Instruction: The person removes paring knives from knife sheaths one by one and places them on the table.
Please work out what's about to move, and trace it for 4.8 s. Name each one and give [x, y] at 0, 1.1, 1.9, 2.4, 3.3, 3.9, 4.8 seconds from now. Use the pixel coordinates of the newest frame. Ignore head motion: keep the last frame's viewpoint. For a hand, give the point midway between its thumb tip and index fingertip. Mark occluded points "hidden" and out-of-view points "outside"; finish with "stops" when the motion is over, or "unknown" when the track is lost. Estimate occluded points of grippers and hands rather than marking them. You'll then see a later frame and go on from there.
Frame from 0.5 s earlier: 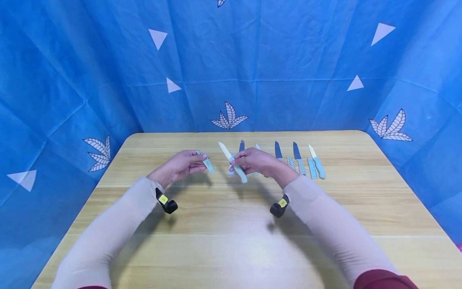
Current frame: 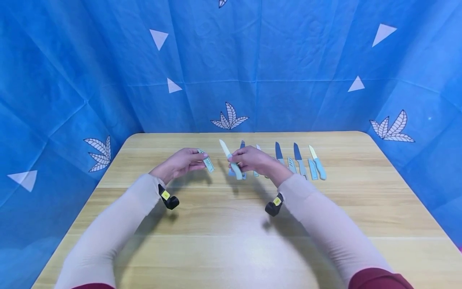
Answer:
mint green paring knife with white blade: [230, 159] [228, 157] [224, 158] [222, 157] [222, 160] stops
right hand: [227, 160] [222, 157] [219, 158] [218, 157] [217, 159] [216, 160] [222, 159]

